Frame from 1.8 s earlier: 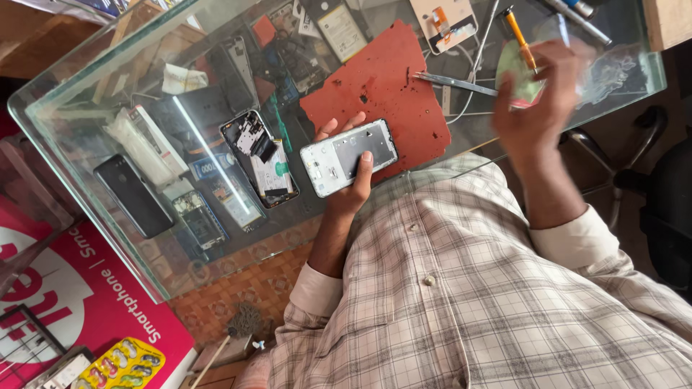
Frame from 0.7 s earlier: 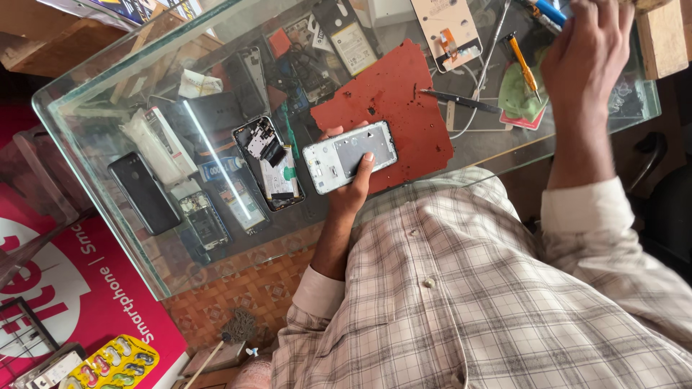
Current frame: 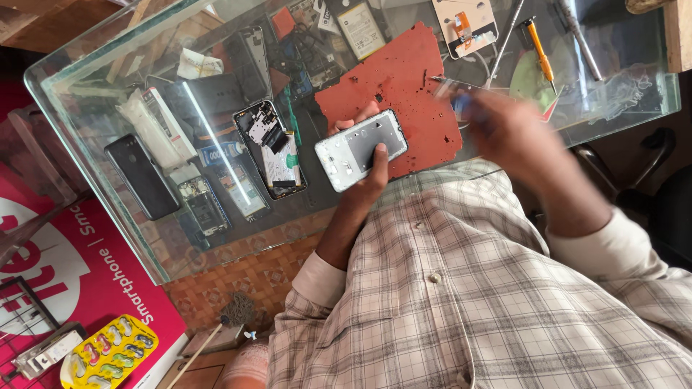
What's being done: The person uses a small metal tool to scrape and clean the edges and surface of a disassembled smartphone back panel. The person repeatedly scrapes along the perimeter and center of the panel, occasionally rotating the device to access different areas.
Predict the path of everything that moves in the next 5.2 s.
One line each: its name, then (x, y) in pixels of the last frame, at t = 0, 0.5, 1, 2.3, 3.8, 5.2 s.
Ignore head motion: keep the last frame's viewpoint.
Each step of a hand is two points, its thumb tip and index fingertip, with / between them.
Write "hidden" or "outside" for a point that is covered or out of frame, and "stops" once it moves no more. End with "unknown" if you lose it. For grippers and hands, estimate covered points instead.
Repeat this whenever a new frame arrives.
white and grey smartphone panel: (361, 150) (364, 156) (361, 152) (353, 107) (352, 105) (376, 130)
blue-handled brush: (463, 105) (417, 130) (415, 123) (406, 136) (398, 129) (387, 90)
left hand: (381, 148)/(360, 123) (382, 148)/(357, 129) (384, 147)/(360, 121) (348, 89)/(336, 82) (348, 88)/(336, 75) (376, 112)/(365, 101)
right hand: (479, 114)/(468, 94) (417, 149)/(402, 120) (415, 148)/(400, 117) (411, 154)/(395, 124) (416, 150)/(392, 121) (410, 119)/(394, 94)

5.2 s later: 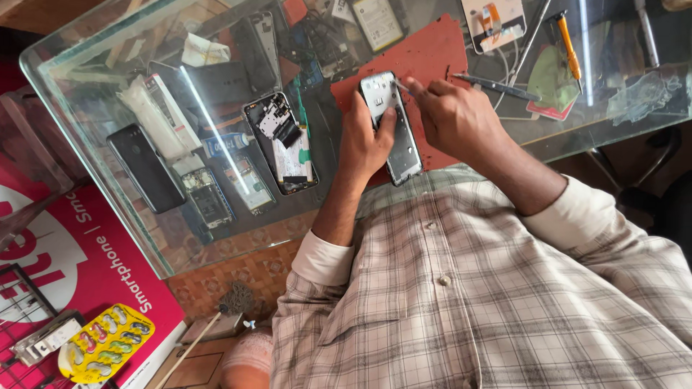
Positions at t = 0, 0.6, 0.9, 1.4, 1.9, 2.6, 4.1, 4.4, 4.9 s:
blue-handled brush: (415, 93) hidden hidden hidden (426, 149) (434, 163) (566, 91) stops
dark metal tweezers: (495, 86) (495, 86) (495, 86) (495, 86) (495, 86) (495, 86) (449, 156) stops
left hand: (392, 109)/(382, 97) (390, 108)/(379, 96) (391, 106)/(378, 92) (388, 105)/(378, 91) (388, 108)/(379, 93) (389, 108)/(377, 90) (388, 114)/(366, 80) stops
right hand: (428, 118)/(412, 92) (425, 139)/(417, 108) (427, 140)/(416, 110) (422, 133)/(414, 97) (435, 156)/(420, 117) (441, 169)/(422, 124) (457, 175)/(432, 152) (458, 178)/(439, 161) (457, 179)/(437, 157)

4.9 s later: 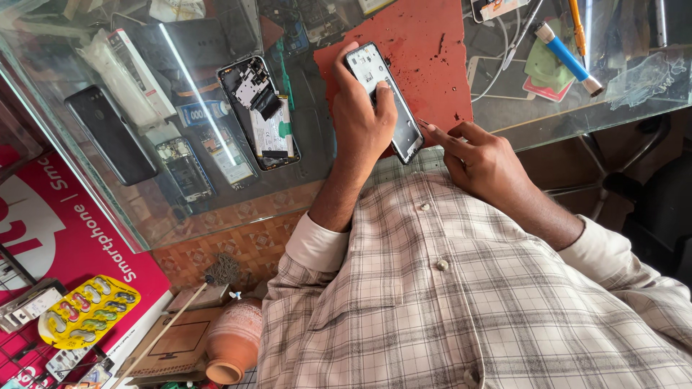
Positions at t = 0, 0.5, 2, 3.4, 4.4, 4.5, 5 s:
white and grey smartphone panel: (385, 103) (386, 102) (386, 101) (381, 106) (302, 175) (331, 146) (381, 101)
dark metal tweezers: (441, 132) (442, 130) (443, 130) (406, 87) hidden hidden hidden
left hand: (380, 81)/(356, 46) (379, 83)/(352, 47) (381, 82)/(353, 45) (381, 84)/(356, 47) (297, 163)/(269, 144) (325, 131)/(297, 108) (374, 82)/(349, 45)
right hand: (449, 153)/(429, 129) (451, 152)/(430, 130) (453, 155)/(431, 129) (423, 120)/(402, 96) (340, 174)/(333, 167) (361, 142)/(346, 127) (405, 98)/(388, 81)

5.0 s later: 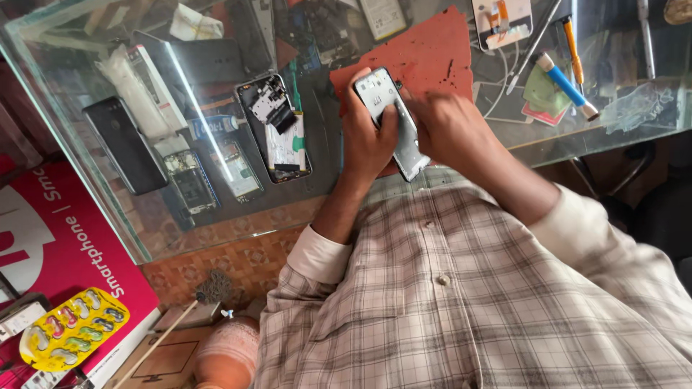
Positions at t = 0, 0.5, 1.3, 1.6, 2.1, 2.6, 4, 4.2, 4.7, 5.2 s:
white and grey smartphone panel: (393, 122) (394, 122) (389, 117) (388, 117) (387, 113) (384, 112) (384, 116) (388, 136) (367, 142) (359, 134)
dark metal tweezers: hidden hidden hidden hidden hidden hidden (401, 76) (402, 95) (388, 119) (401, 115)
left hand: (387, 105)/(366, 71) (387, 102)/(366, 68) (384, 101)/(364, 66) (384, 99)/(364, 66) (382, 94)/(363, 59) (379, 95)/(359, 60) (383, 100)/(364, 63) (391, 119)/(372, 76) (300, 136)/(327, 106) (402, 150)/(331, 118)
right hand: (416, 121)/(401, 105) (434, 140)/(415, 119) (431, 136)/(408, 112) (418, 125)/(402, 108) (437, 137)/(417, 123) (438, 140)/(415, 129) (410, 93)/(390, 74) (415, 111)/(394, 93) (404, 142)/(381, 123) (413, 133)/(391, 115)

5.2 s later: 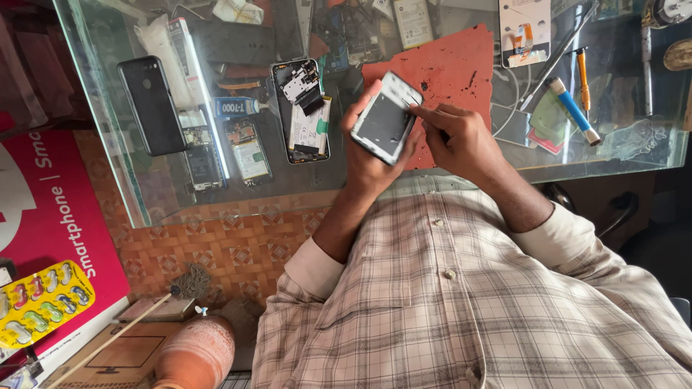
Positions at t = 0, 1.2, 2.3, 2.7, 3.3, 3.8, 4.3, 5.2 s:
white and grey smartphone panel: (386, 118) (393, 154) (386, 152) (386, 148) stops
dark metal tweezers: (424, 109) (445, 145) (425, 125) (424, 120) (439, 135) (436, 129) (426, 112) hidden
left hand: (421, 140)/(364, 97) (425, 172)/(383, 141) (420, 162)/(379, 134) (417, 162)/(373, 131) stops
right hand: (432, 128)/(414, 108) (455, 160)/(443, 147) (441, 149)/(424, 131) (438, 139)/(419, 124) (445, 141)/(428, 131) (440, 142)/(422, 124) (443, 138)/(424, 124) (447, 138)/(427, 126)

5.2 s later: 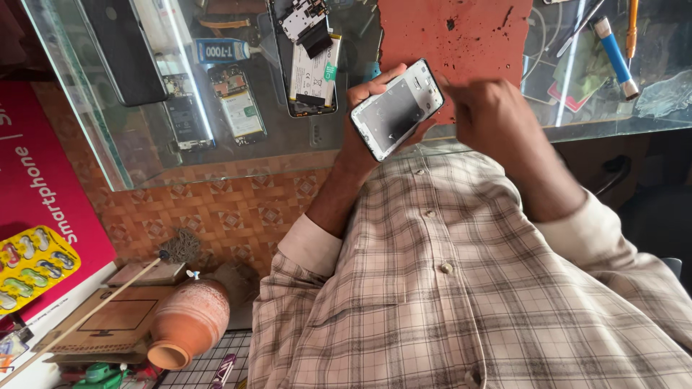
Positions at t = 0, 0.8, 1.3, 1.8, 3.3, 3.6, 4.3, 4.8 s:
white and grey smartphone panel: (397, 110) (396, 110) (398, 110) (396, 108) (389, 108) (388, 111) (374, 120) (387, 106)
dark metal tweezers: hidden hidden hidden (456, 100) hidden hidden (225, 42) (377, 14)
orange and white Mercury box: hidden hidden hidden hidden hidden outside (200, 32) (197, 51)
left hand: (430, 126)/(385, 88) (432, 127)/(384, 88) (432, 125)/(387, 86) (429, 126)/(386, 89) (424, 126)/(377, 87) (424, 124)/(378, 88) (404, 132)/(359, 79) (413, 129)/(375, 79)

